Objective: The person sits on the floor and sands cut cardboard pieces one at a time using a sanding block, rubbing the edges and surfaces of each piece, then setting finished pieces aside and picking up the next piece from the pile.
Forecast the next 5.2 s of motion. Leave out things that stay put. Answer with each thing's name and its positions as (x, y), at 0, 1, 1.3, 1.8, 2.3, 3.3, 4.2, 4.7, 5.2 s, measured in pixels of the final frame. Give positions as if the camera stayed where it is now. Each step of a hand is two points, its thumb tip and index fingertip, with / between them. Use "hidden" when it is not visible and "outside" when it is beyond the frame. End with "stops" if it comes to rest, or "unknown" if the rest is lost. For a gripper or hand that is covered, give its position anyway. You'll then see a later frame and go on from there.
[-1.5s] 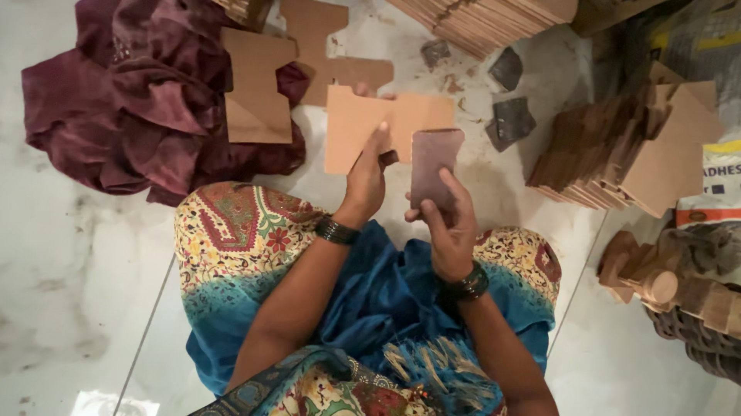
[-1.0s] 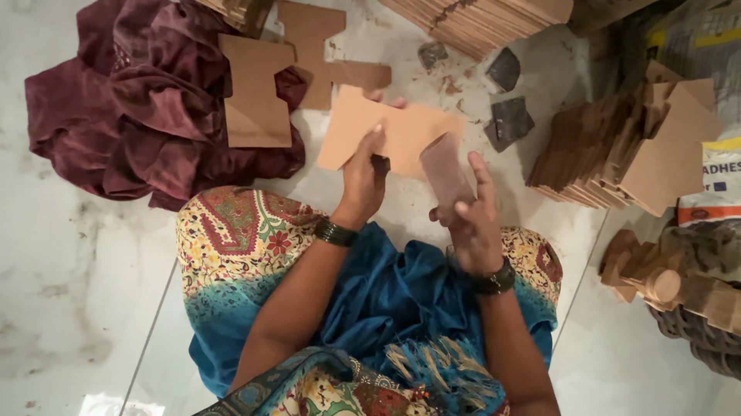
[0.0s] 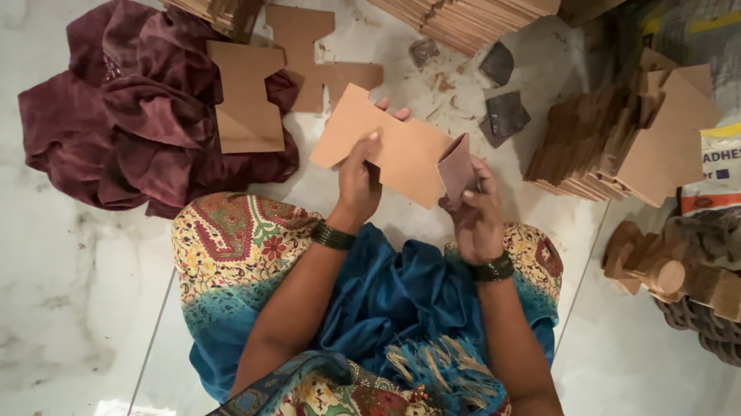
folded purple-brown sandpaper: (457, 170) (424, 141) (408, 153) (436, 142) (399, 165) (436, 175) (446, 162) (669, 168) (690, 115)
notched brown cardboard piece: (386, 146) (412, 194) (406, 181) (416, 198) (388, 159) (387, 153) (424, 171) (662, 164) (665, 138)
left hand: (374, 139)/(385, 110) (353, 139)/(430, 137) (356, 137)/(420, 132) (371, 147)/(435, 156) (316, 139)/(379, 95) (303, 136)/(360, 103) (397, 147)/(439, 135) (638, 130)/(618, 84) (494, 133)/(488, 98)
right hand: (470, 195)/(472, 159) (427, 175)/(430, 148) (416, 181)/(416, 158) (428, 171)/(436, 145) (400, 199)/(404, 177) (434, 192)/(441, 157) (429, 191)/(451, 154) (633, 183)/(652, 169) (657, 143)/(668, 126)

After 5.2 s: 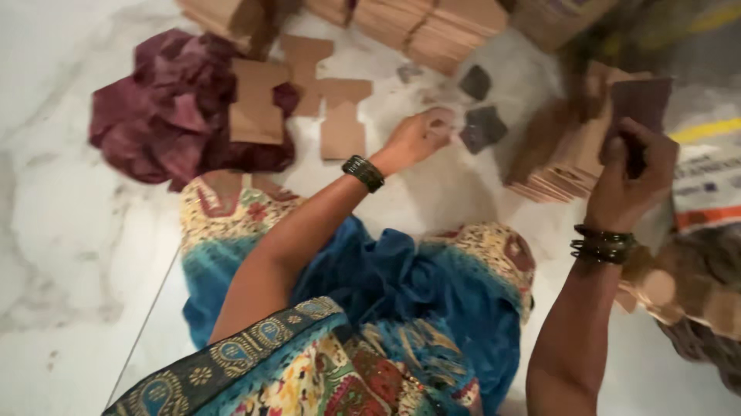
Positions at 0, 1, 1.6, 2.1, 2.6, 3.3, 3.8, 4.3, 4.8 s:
folded purple-brown sandpaper: (638, 116) (407, 156) (413, 149) (413, 149) (391, 156) (399, 152) (406, 135) (416, 141) (385, 156)
notched brown cardboard piece: (343, 118) (381, 116) (398, 156) (399, 163) (405, 162) (409, 158) (382, 106) (377, 99) (371, 98)
left hand: (463, 135)/(461, 107) (375, 132)/(347, 85) (379, 121)/(408, 129) (372, 130)/(417, 129) (371, 129)/(413, 125) (373, 127)/(416, 121) (335, 87)/(363, 65) (325, 80)/(355, 55) (320, 79)/(350, 54)
right hand: (614, 143)/(620, 127) (413, 168)/(421, 147) (406, 166)/(421, 145) (406, 163)/(415, 139) (390, 171)/(401, 147) (396, 163)/(411, 138) (399, 160)/(406, 132) (412, 162)/(418, 134) (393, 176)/(392, 150)

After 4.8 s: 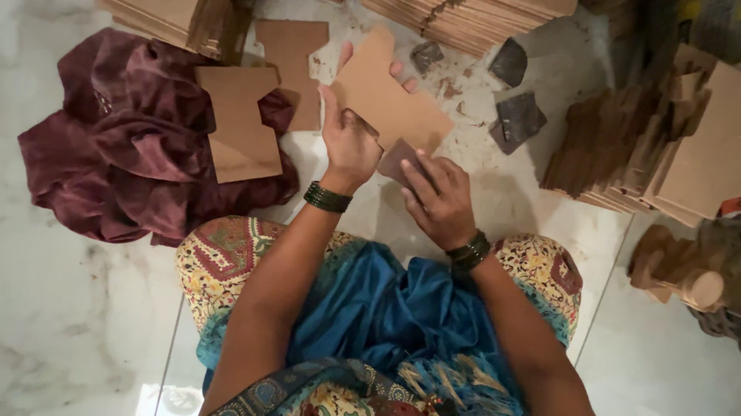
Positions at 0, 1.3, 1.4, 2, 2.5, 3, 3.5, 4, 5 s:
folded purple-brown sandpaper: (404, 165) (442, 141) (460, 134) (509, 136) (427, 141) (397, 174) (373, 194) (390, 184) (484, 139)
notched brown cardboard piece: (387, 104) (433, 163) (443, 174) (427, 157) (408, 162) (408, 154) (409, 145) (422, 162) (428, 202)
left hand: (319, 85)/(352, 42) (381, 112)/(438, 145) (390, 119)/(437, 150) (407, 116)/(423, 108) (388, 119)/(455, 126) (392, 125)/(435, 115) (393, 120)/(431, 100) (385, 121)/(455, 125) (442, 165)/(469, 190)
right hand: (413, 187)/(413, 160) (438, 163)/(447, 135) (448, 158)/(462, 130) (516, 142)/(517, 124) (428, 174)/(436, 144) (407, 197)/(408, 171) (394, 215)/(390, 195) (405, 206)/(401, 185) (476, 169)/(492, 135)

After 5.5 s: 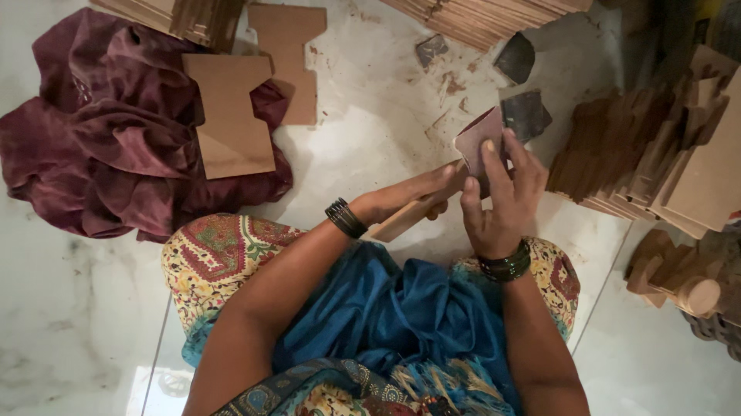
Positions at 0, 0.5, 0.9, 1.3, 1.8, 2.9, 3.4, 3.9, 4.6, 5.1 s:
folded purple-brown sandpaper: (483, 147) (492, 144) (489, 143) (473, 135) (514, 137) (455, 165) (447, 173) (447, 166) (454, 169) (440, 172)
notched brown cardboard piece: (417, 209) (419, 199) (422, 194) (433, 176) (428, 154) (420, 155) (402, 125) (384, 111) (397, 112) (387, 106)
left hand: (447, 166)/(468, 184) (459, 180)/(470, 150) (459, 180)/(470, 149) (444, 145)/(460, 104) (429, 132)/(434, 90) (417, 109)/(407, 147) (378, 85)/(390, 114) (345, 76)/(373, 76) (400, 98)/(417, 87) (389, 89)/(406, 76)
right hand: (470, 179)/(487, 144) (482, 177)/(498, 142) (482, 180)/(493, 146) (466, 166)/(476, 133) (498, 165)/(522, 130) (449, 182)/(463, 146) (442, 188)/(456, 155) (447, 178)/(462, 150) (452, 178)/(459, 168) (440, 182)/(447, 168)

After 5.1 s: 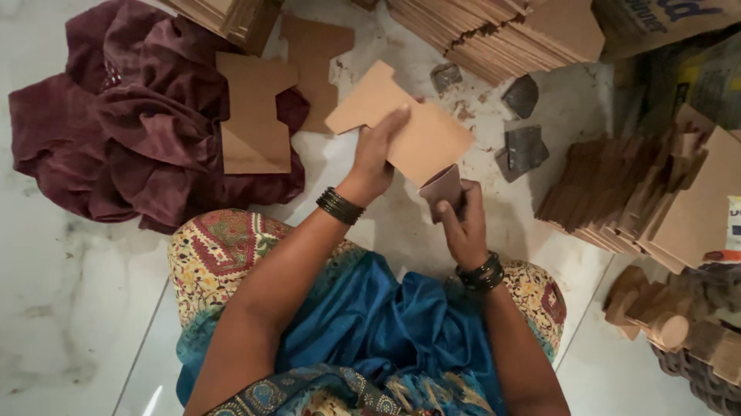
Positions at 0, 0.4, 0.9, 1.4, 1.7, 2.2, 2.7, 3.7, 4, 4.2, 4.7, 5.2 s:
folded purple-brown sandpaper: (442, 192) (435, 195) (452, 188) (463, 183) (502, 172) (502, 172) (444, 199) (507, 175) (452, 201) (456, 209) (464, 233) (632, 246)
notched brown cardboard piece: (401, 125) (399, 123) (404, 121) (409, 129) (400, 121) (407, 122) (444, 177) (435, 174) (405, 135) (407, 126) (479, 131) (731, 199)
left hand: (406, 109)/(421, 100) (405, 107)/(412, 96) (412, 109)/(420, 99) (422, 120)/(429, 112) (416, 115)/(424, 99) (416, 110)/(433, 107) (427, 143)/(471, 158) (416, 127)/(464, 135) (358, 96)/(420, 86) (361, 90)/(416, 83) (435, 131)/(445, 112) (417, 127)/(412, 101)
right hand: (442, 202)/(449, 189) (437, 208)/(449, 192) (456, 197)/(459, 193) (465, 193)/(467, 188) (503, 182)/(497, 173) (503, 183)/(500, 177) (445, 206)/(465, 199) (505, 190)/(516, 189) (482, 196)/(470, 195) (475, 193)/(473, 186) (479, 199)/(463, 212) (693, 257)/(712, 233)

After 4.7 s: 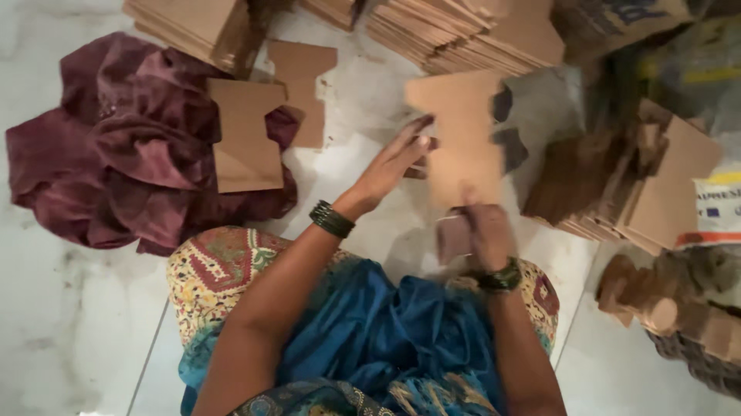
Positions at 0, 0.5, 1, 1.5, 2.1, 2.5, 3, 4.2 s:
folded purple-brown sandpaper: (456, 236) (614, 235) (609, 267) (442, 273) (452, 213) (447, 179) (397, 206) (478, 183)
notched brown cardboard piece: (461, 136) (696, 182) (671, 188) stops
notched brown cardboard piece: (300, 92) (300, 92) (300, 84) (308, 91) (395, 120) (425, 155) (421, 135) (453, 163)
left hand: (419, 139)/(427, 121) (402, 137)/(396, 113) (359, 133)/(333, 76) (333, 131)/(297, 69) (375, 115)/(389, 118) (401, 133)/(429, 135) (369, 120)/(418, 116) (409, 168)/(451, 150)
right hand: (467, 201)/(453, 216) (671, 241)/(685, 216) (646, 247)/(672, 236) (448, 227)/(437, 215) (471, 187)/(452, 190) (463, 193)/(466, 173) (415, 224)/(412, 201) (464, 206)/(490, 177)

